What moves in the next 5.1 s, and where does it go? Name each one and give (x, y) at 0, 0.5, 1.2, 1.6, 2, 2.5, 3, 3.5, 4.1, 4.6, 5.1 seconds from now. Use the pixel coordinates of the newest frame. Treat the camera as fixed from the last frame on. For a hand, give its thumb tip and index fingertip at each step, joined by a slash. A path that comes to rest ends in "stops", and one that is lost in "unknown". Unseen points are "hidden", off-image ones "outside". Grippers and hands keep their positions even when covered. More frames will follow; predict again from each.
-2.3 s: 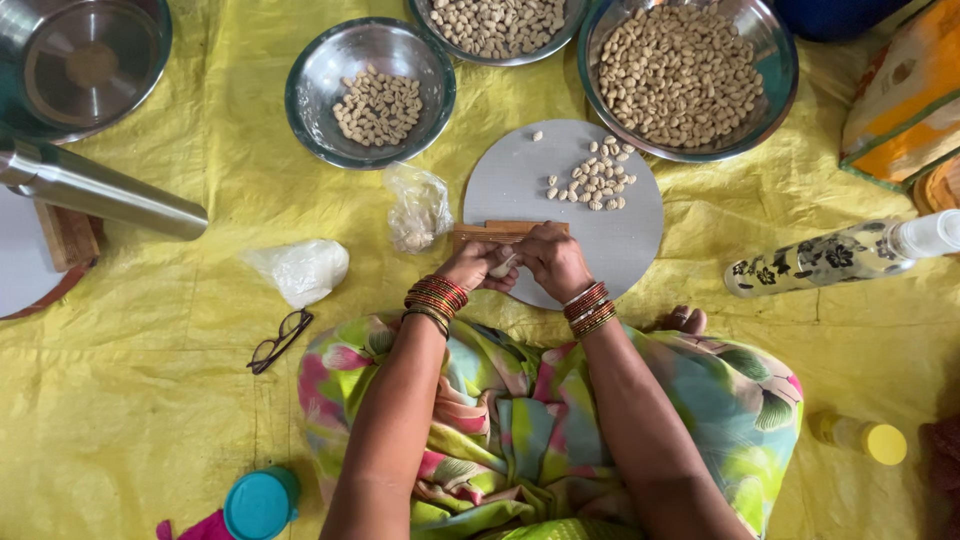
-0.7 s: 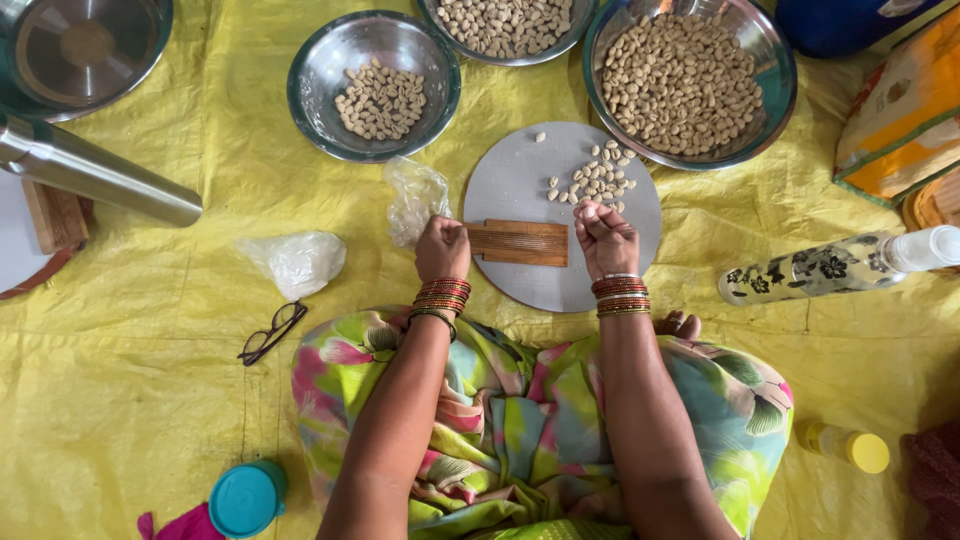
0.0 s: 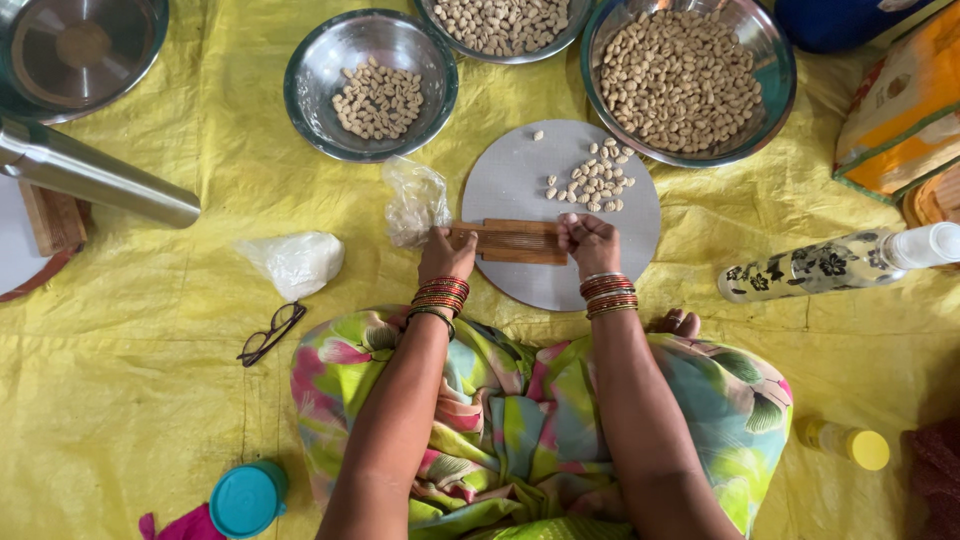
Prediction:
small dough piece: (570, 219) (552, 228) (526, 237) (530, 236) (539, 237) (549, 238) (553, 238) (555, 238) (558, 241) hidden hidden
left hand: (474, 236)/(446, 233) (494, 228)/(489, 249) (494, 226)/(487, 238) (492, 224)/(486, 235) (495, 225)/(489, 235) (497, 226)/(490, 238) (495, 227)/(490, 239) (492, 222)/(479, 243) (486, 222)/(477, 236) (482, 226)/(455, 236) (469, 241)/(448, 230)
right hand: (570, 215)/(562, 218) (558, 225)/(555, 225) (531, 239)/(532, 231) (539, 239)/(538, 231) (548, 237)/(547, 232) (559, 238)/(557, 235) (563, 240)/(563, 238) (566, 237)/(564, 236) (572, 236)/(565, 237) (561, 238)/(565, 236) (591, 204)/(590, 183)

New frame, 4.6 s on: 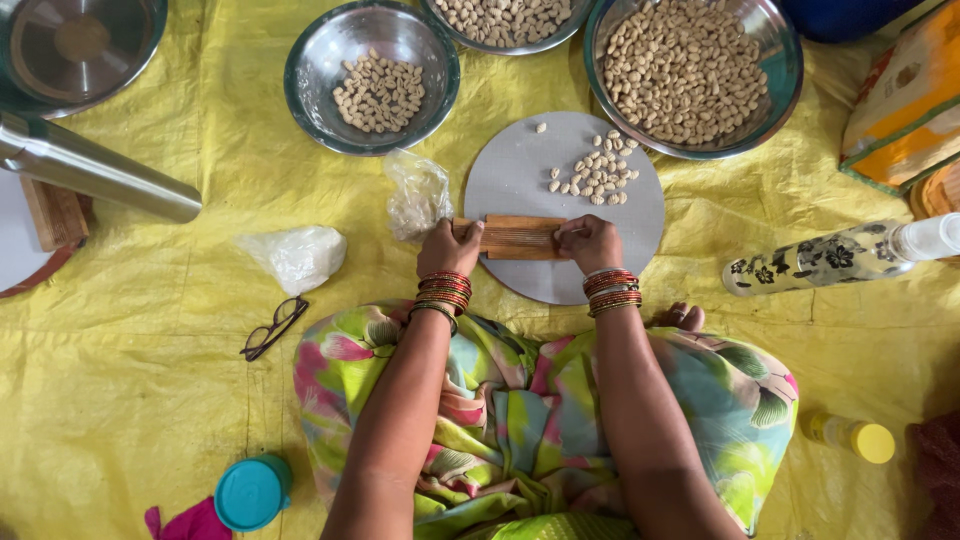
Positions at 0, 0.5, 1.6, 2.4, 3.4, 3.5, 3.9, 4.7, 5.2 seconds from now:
large steel bowl of dough shells: (693, 64) (693, 64) (702, 63) (538, 150) (547, 136) (545, 137) (546, 141) (561, 158) (543, 152)
left hand: (481, 222)/(454, 233) (468, 237)/(447, 227) (508, 215)/(496, 229) (475, 238)/(477, 242) (495, 250)/(491, 233) (494, 248)/(488, 226) (495, 245)/(489, 226) (502, 255)/(497, 229) (495, 243)/(490, 223)
right hand: (560, 235)/(564, 233) (589, 201)/(588, 180) (743, 120)/(738, 130) (673, 193)/(679, 195) (598, 136)/(592, 136) (591, 135)/(592, 129) (576, 127)/(575, 117) (483, 136)/(501, 75) (506, 222)/(501, 180)

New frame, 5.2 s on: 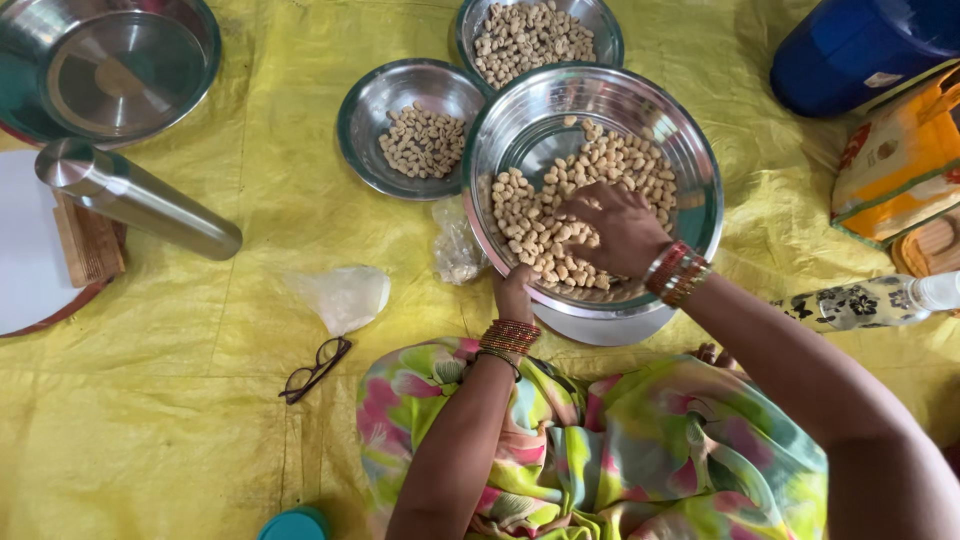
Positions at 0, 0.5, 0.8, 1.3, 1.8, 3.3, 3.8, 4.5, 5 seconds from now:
left hand: (532, 271)/(523, 252) (532, 274)/(533, 273) (531, 271)/(520, 261) (527, 273)/(517, 256) (522, 266)/(509, 252) (527, 269)/(517, 259) (531, 267)/(526, 264) (540, 267)/(541, 270) (538, 262)/(536, 259)
right hand: (567, 249)/(561, 211) (577, 285)/(534, 252) (572, 193)/(552, 158) (559, 184)/(580, 129) (591, 265)/(563, 241) (608, 260)/(623, 197) (574, 177)/(577, 153) (598, 256)/(609, 219) (549, 234)/(535, 216)

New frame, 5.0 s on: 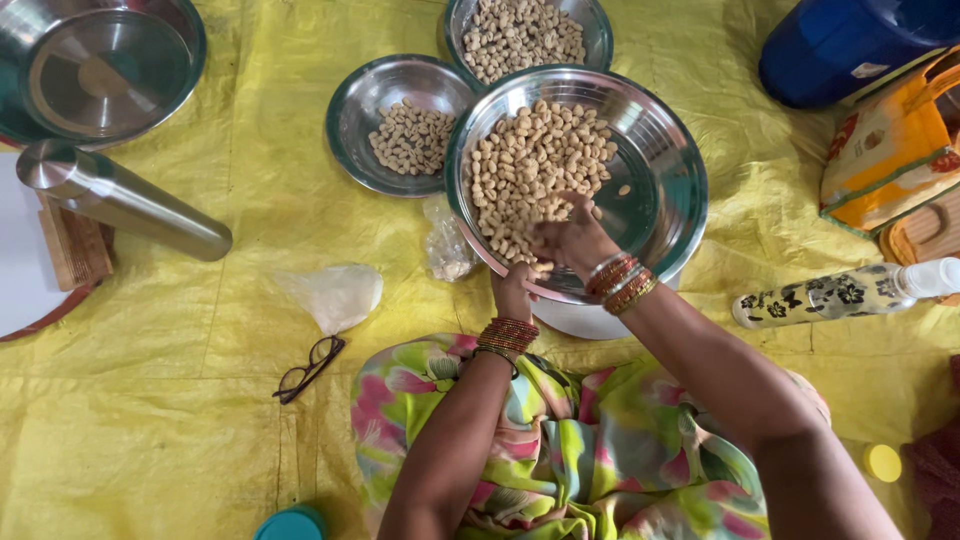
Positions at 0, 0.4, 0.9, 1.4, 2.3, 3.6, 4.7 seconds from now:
large steel bowl of dough shells: (576, 183) (590, 192) (590, 190) (605, 199) (602, 203) (596, 194) (573, 184)
left hand: (528, 261)/(526, 257) (531, 265)/(542, 263) (533, 272)/(541, 276) (536, 272)/(537, 266) (536, 272)/(538, 283) (524, 270)/(513, 250) (516, 261)/(514, 266)
right hand: (538, 232)/(523, 214) (574, 147)/(567, 130) (576, 231)/(556, 206) (545, 190)/(534, 150) (651, 248)/(640, 207) (582, 180)/(573, 144) (635, 181)/(630, 147)

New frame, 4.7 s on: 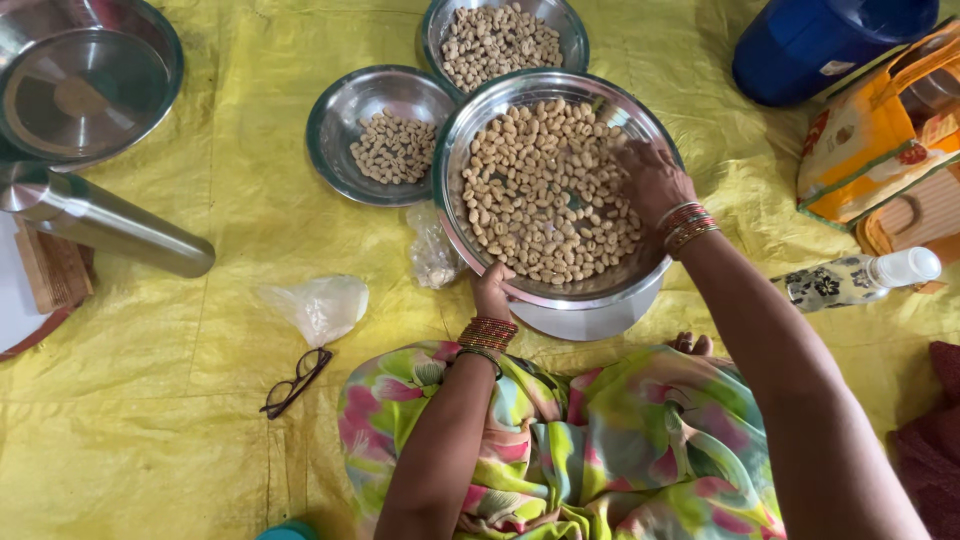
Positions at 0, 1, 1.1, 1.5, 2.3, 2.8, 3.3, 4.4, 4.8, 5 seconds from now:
large steel bowl of dough shells: (558, 187) (563, 187) (564, 188) (581, 193) (571, 186) (571, 192) (559, 186) (586, 201) (578, 203) (573, 195)
right hand: (617, 183)/(611, 149) (541, 235)/(549, 199) (513, 238)/(512, 200) (548, 143)/(577, 112) (558, 193)/(557, 159) (565, 173)/(579, 132) (564, 280)/(538, 251) (610, 176)/(583, 158) (559, 251)/(539, 212) (580, 243)/(561, 222)

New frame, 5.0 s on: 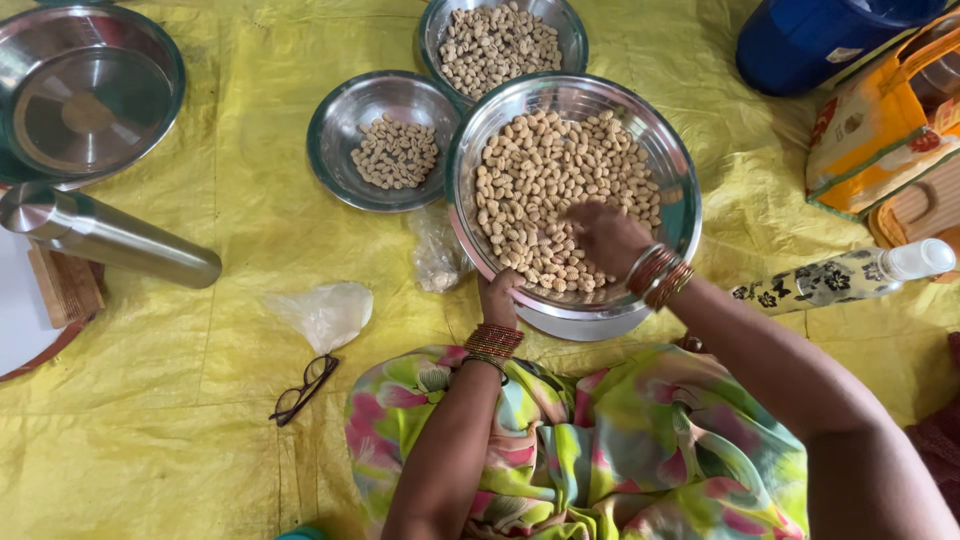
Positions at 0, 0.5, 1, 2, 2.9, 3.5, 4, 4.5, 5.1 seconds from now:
ridged wooden paddle: hidden hidden hidden (582, 261) (582, 261) (582, 261) (582, 261) (558, 295) (560, 295)
large steel bowl of dough shells: (573, 193) (582, 195) (574, 195) (690, 103) (635, 108) (611, 100) (627, 103) stops
lump of dough: hidden hidden hidden (522, 282) (525, 279) (522, 279) (544, 278) hidden hidden
round grey board: (581, 327) (581, 327) (581, 327) (581, 327) (581, 327) (581, 327) (581, 327) (577, 258) (559, 262)
left hand: (515, 275)/(507, 261) (515, 276)/(505, 262) (514, 276)/(506, 257) (508, 235)/(527, 222) (510, 232)/(538, 235) (526, 247)/(530, 239) (510, 252)/(525, 237) (500, 289)/(476, 272) (491, 285)/(466, 266)
right hand: (581, 242)/(561, 221) (601, 149)/(576, 119) (688, 174)/(721, 133) (713, 183)/(732, 187) (666, 171)/(675, 166) (637, 173)/(679, 168) (545, 295)/(536, 267) (672, 244)/(671, 262) (634, 281)/(648, 298)

